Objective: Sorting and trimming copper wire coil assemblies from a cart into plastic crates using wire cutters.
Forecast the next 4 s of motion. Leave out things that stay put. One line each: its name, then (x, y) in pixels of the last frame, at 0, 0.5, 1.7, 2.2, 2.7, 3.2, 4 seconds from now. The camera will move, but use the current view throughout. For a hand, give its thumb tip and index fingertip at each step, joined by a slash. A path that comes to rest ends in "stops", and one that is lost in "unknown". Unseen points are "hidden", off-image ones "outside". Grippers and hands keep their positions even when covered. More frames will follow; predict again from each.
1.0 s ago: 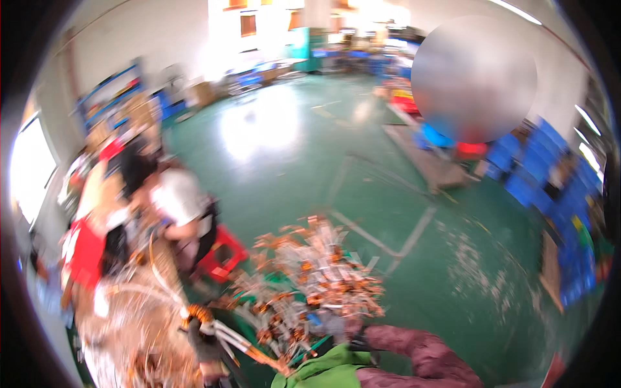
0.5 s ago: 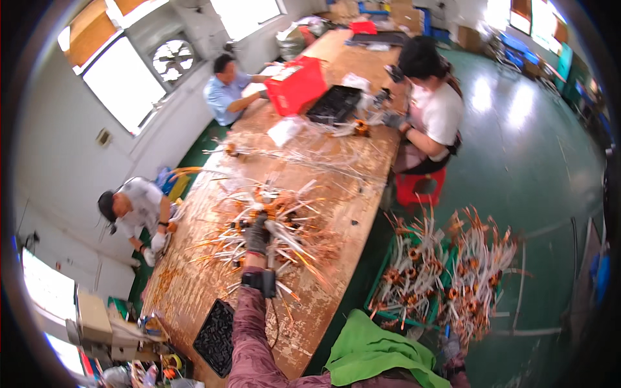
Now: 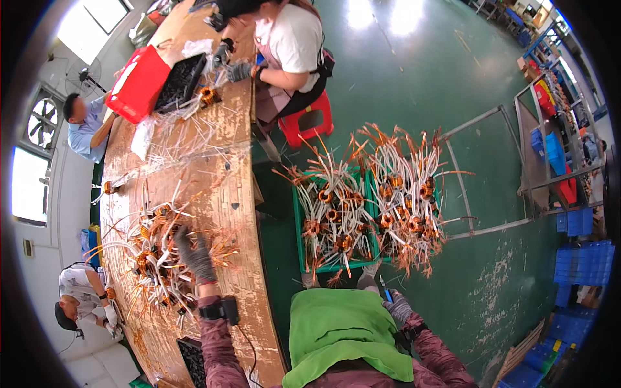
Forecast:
copper coil with white leads: (343, 242) (349, 238) (357, 284) (357, 290) (345, 265) (350, 251) (359, 243)
blue-handled wire cutters: (386, 292) (422, 330) (400, 286) (399, 283) (419, 262) (393, 274) (398, 272)
left hand: (197, 233)/(186, 227) (353, 245)/(343, 239) (355, 296)/(348, 276) (353, 298)/(342, 272) (332, 259)/(335, 240) (315, 245)/(331, 238) (329, 238)/(348, 233)
right hand: (382, 303)/(387, 293) (417, 338)/(420, 333) (396, 294)/(395, 271) (396, 289)/(397, 269) (418, 267)/(418, 248) (393, 273)/(390, 251) (397, 273)/(392, 256)

